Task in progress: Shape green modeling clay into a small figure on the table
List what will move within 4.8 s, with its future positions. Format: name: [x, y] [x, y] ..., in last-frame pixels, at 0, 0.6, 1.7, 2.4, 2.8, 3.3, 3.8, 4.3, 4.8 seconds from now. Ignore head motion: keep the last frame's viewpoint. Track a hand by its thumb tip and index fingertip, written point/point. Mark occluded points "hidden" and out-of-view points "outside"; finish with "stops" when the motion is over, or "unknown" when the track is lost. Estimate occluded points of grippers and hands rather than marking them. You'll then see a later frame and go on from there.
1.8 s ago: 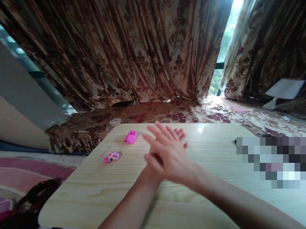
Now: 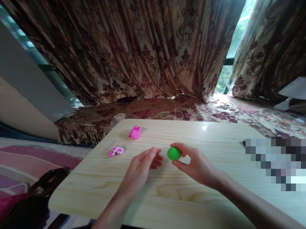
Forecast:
green clay ball: [174, 153] [174, 161] stops
pink and white clay lump: [116, 151] [111, 151] [182, 144] [183, 145] [182, 144] [181, 141] [178, 137] [176, 137] [175, 142]
left hand: [156, 154]/[160, 153] [118, 153]/[120, 144] [181, 145]/[185, 142] [183, 144]/[184, 146] [180, 144]/[183, 144] [175, 141]/[178, 140] [170, 138]/[172, 136] [168, 135]/[172, 137] [173, 134]/[182, 137]
right hand: [176, 162]/[172, 146] [176, 170]/[169, 155] [185, 149]/[182, 145] [185, 147]/[184, 145] [187, 146]/[185, 143] [187, 145]/[187, 141] [192, 139]/[191, 136] [199, 133]/[199, 127] [180, 146]/[180, 141]

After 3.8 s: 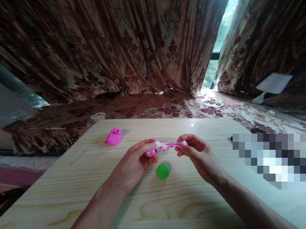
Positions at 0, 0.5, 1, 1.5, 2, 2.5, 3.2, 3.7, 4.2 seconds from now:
pink and white clay lump: [163, 147] [161, 147] [159, 156] [90, 157] [105, 158] [109, 164] [156, 169] [150, 167] [152, 173]
left hand: [154, 146]/[157, 142] [152, 142]/[157, 143] [158, 142]/[169, 143] [107, 148]/[111, 153] [111, 159]/[115, 150] [116, 167]/[118, 154] [161, 171]/[168, 154] [157, 170]/[162, 158] [160, 174]/[166, 159]
right hand: [182, 146]/[180, 142] [189, 137]/[189, 129] [167, 156]/[167, 149] [176, 156]/[170, 153] [174, 159]/[167, 158] [173, 160]/[166, 160] [162, 165]/[158, 165] [167, 157]/[161, 158] [164, 166]/[158, 166]

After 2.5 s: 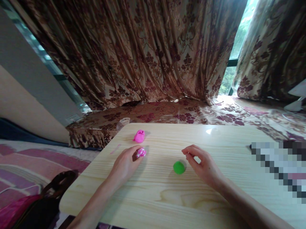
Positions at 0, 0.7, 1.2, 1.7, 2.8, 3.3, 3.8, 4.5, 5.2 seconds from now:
pink and white clay lump: [141, 153] [176, 156] [172, 156] [174, 158] [150, 155] stops
left hand: [145, 156]/[146, 148] [179, 161]/[185, 149] [176, 160]/[180, 152] [179, 162]/[183, 153] [177, 150]/[183, 153] [176, 151]/[180, 150] [178, 153]/[183, 155] [167, 141]/[181, 140] [170, 141]/[185, 140]
right hand: [189, 155]/[183, 154] [180, 156]/[177, 156] [184, 151]/[179, 152] [182, 157]/[177, 157] [184, 155]/[176, 151] [183, 157]/[178, 152] [184, 155]/[177, 151] [180, 160]/[170, 149] [184, 152]/[179, 151]

